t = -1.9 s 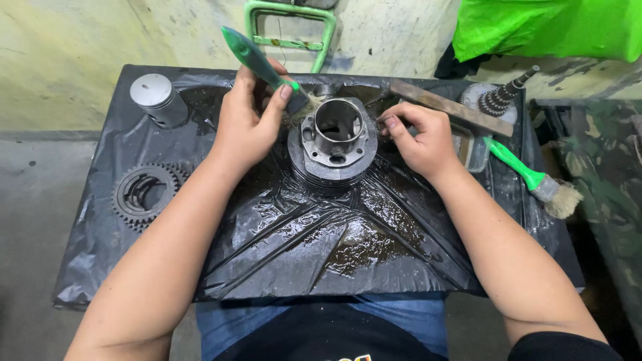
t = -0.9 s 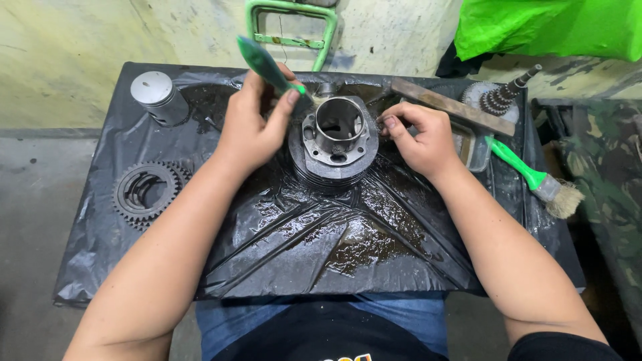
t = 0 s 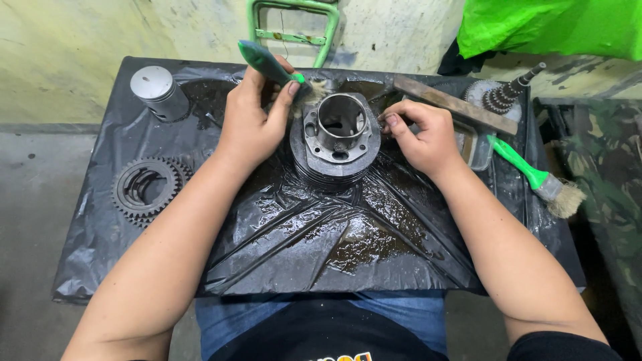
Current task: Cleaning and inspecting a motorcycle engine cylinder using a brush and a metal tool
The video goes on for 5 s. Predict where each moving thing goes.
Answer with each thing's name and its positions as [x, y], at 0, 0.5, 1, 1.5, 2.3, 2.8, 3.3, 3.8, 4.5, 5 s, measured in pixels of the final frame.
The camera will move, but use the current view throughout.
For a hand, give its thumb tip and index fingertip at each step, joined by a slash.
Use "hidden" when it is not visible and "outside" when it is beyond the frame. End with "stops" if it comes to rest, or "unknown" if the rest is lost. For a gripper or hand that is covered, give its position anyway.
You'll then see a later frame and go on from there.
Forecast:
green and dark gray handled paintbrush: [279, 74] [270, 70] [250, 94] [243, 94] [240, 106] [239, 97] stops
left hand: [293, 86]/[289, 71] [285, 82]/[278, 68] [273, 82]/[264, 91] [281, 74]/[294, 73] [285, 79]/[304, 99] [280, 68]/[296, 99] [280, 71]/[291, 97] [281, 73]/[298, 94] [287, 76]/[295, 102] [286, 78]/[291, 103]
right hand: [390, 115]/[385, 119] [389, 116]/[385, 121] [389, 119]/[384, 123] [387, 119]/[384, 124] [400, 131]/[385, 114] [383, 116]/[378, 122] [371, 147]/[373, 105] [357, 181]/[361, 95] [360, 179]/[360, 98] [360, 179]/[359, 100]

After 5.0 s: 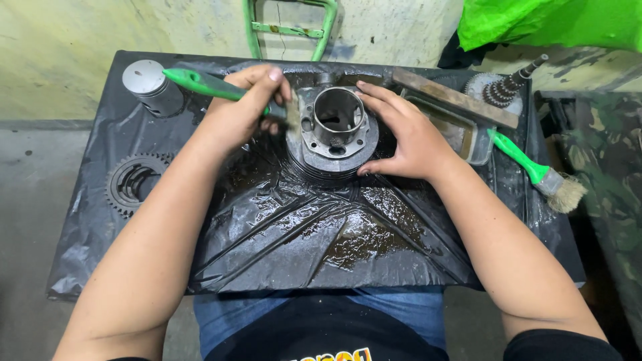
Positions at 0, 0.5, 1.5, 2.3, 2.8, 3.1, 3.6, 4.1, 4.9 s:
green and dark gray handled paintbrush: [233, 93] [235, 97] [243, 97] [235, 93] [237, 92] [241, 100] [236, 96] [234, 95] [247, 105]
left hand: [282, 72]/[287, 98] [278, 69]/[291, 94] [291, 83]/[297, 111] [281, 69]/[288, 95] [283, 70]/[288, 100] [295, 92]/[292, 121] [285, 78]/[290, 103] [278, 66]/[281, 93] [303, 101]/[294, 128]

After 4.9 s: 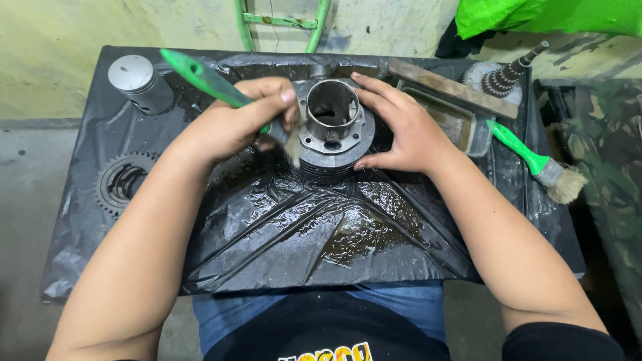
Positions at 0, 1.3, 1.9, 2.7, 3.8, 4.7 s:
green and dark gray handled paintbrush: [237, 99] [235, 97] [227, 85] [234, 96] stops
left hand: [295, 95]/[287, 123] [290, 85]/[286, 115] [275, 62]/[276, 99] [291, 82]/[282, 115] [287, 81]/[283, 114] [290, 87]/[280, 120]

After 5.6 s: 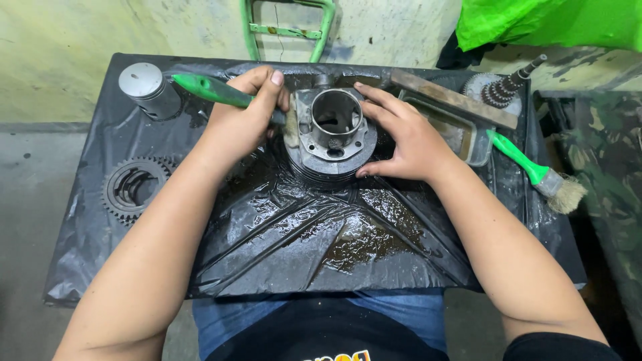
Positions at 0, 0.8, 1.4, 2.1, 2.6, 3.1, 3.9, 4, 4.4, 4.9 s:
green and dark gray handled paintbrush: [239, 99] [243, 105] [240, 100] [230, 93] [236, 95] [235, 93] [234, 85] [231, 88] [224, 101] [227, 92]
left hand: [281, 72]/[288, 105] [294, 96]/[286, 127] [289, 83]/[288, 119] [271, 67]/[272, 99] [287, 76]/[287, 111] [281, 78]/[278, 109] [282, 74]/[261, 64] [269, 66]/[246, 53] [158, 41]/[206, 72] [184, 39]/[208, 74]

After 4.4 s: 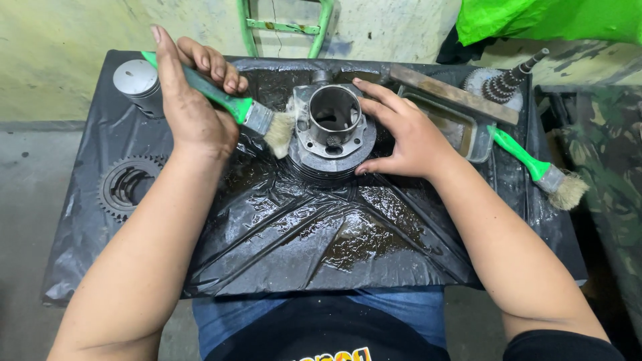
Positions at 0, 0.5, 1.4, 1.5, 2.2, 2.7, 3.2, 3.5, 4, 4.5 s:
green and dark gray handled paintbrush: [221, 98] [224, 88] [225, 81] [226, 82] [233, 85] [240, 90] [230, 79] [236, 85] [234, 80] [232, 80]
left hand: [152, 36]/[202, 68] [179, 35]/[204, 71] [266, 74]/[266, 84] [264, 77]/[261, 91] [277, 87]/[273, 103] [281, 102]/[282, 115] [267, 70]/[268, 88] [280, 91]/[269, 108] [275, 74]/[265, 95] [279, 74]/[278, 92]

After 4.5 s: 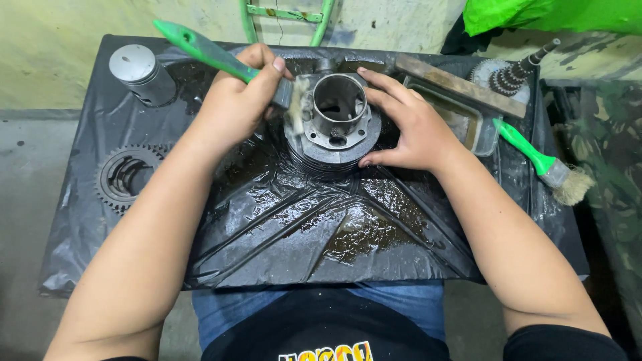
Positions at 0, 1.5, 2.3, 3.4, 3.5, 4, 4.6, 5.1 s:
left hand: [282, 61]/[280, 80] [283, 76]/[282, 96] [271, 55]/[275, 75] [277, 59]/[285, 83] [271, 57]/[278, 76] [271, 58]/[282, 78] [274, 61]/[286, 85] [271, 64]/[287, 87]

